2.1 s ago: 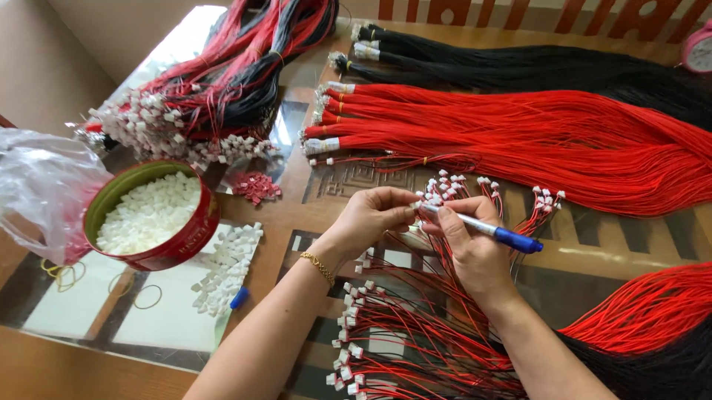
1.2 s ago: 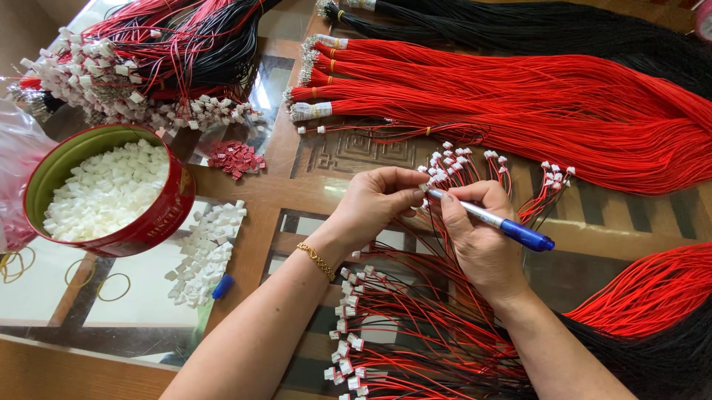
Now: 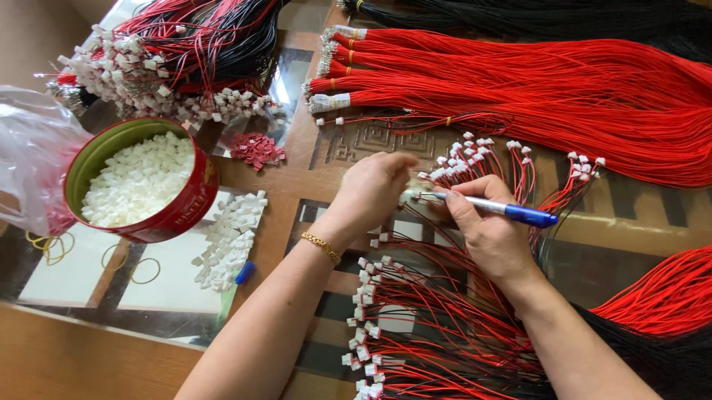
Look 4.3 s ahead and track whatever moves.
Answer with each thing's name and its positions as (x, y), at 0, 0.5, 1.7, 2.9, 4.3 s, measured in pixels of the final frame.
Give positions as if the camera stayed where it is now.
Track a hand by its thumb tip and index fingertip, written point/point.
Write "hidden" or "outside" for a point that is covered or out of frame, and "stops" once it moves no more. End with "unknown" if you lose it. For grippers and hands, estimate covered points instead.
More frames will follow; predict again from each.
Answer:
blue and white marker pen: (489, 207) (509, 208) (505, 215) (502, 198) (499, 213)
red and black wire with white connector: hidden hidden hidden (400, 228) (427, 189)
left hand: (407, 177)/(419, 166) (417, 203)/(422, 196) (429, 193)/(431, 178) (394, 241)/(413, 234) (425, 190)/(423, 167)
right hand: (443, 196)/(449, 194) (454, 189)/(460, 189) (457, 196)/(462, 196) (457, 188)/(459, 187) (450, 198)/(456, 198)

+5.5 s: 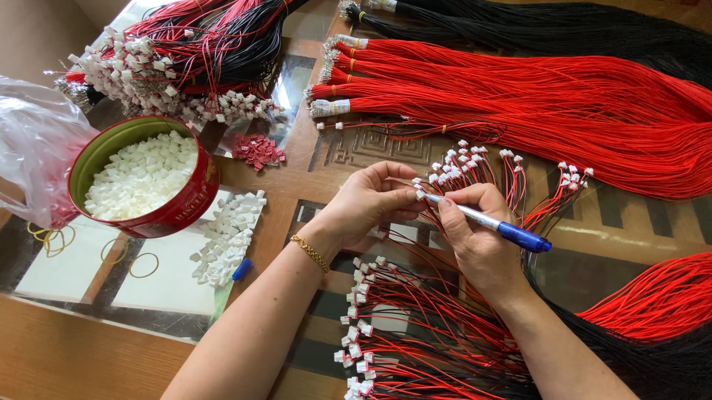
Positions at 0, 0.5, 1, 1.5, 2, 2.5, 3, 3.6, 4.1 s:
red and black wire with white connector: (421, 194) (419, 195) (419, 195) (400, 201) hidden hidden hidden hidden hidden
left hand: (414, 193)/(412, 175) (414, 193)/(409, 174) (412, 194)/(408, 173) (402, 179)/(408, 163) (402, 202)/(403, 199) (422, 204)/(421, 186) (419, 207)/(420, 188) (418, 207)/(417, 189) (379, 206)/(381, 192)
right hand: (438, 205)/(445, 204) (439, 205)/(445, 204) (442, 205)/(448, 208) (439, 204)/(444, 205) (443, 192)/(447, 193) (438, 200)/(444, 200) (439, 205)/(446, 205) (442, 201)/(448, 202) (428, 211)/(429, 208)

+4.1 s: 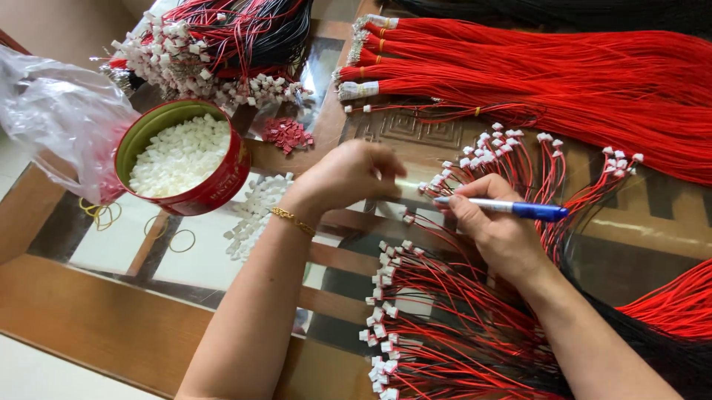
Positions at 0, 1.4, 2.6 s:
red and black wire with white connector: (408, 219) (437, 180) (443, 183)
left hand: (397, 195)/(399, 180) (431, 181)/(438, 172) (435, 184)/(441, 176)
right hand: (446, 200)/(448, 197) (459, 192)/(466, 193) (462, 194)/(468, 193)

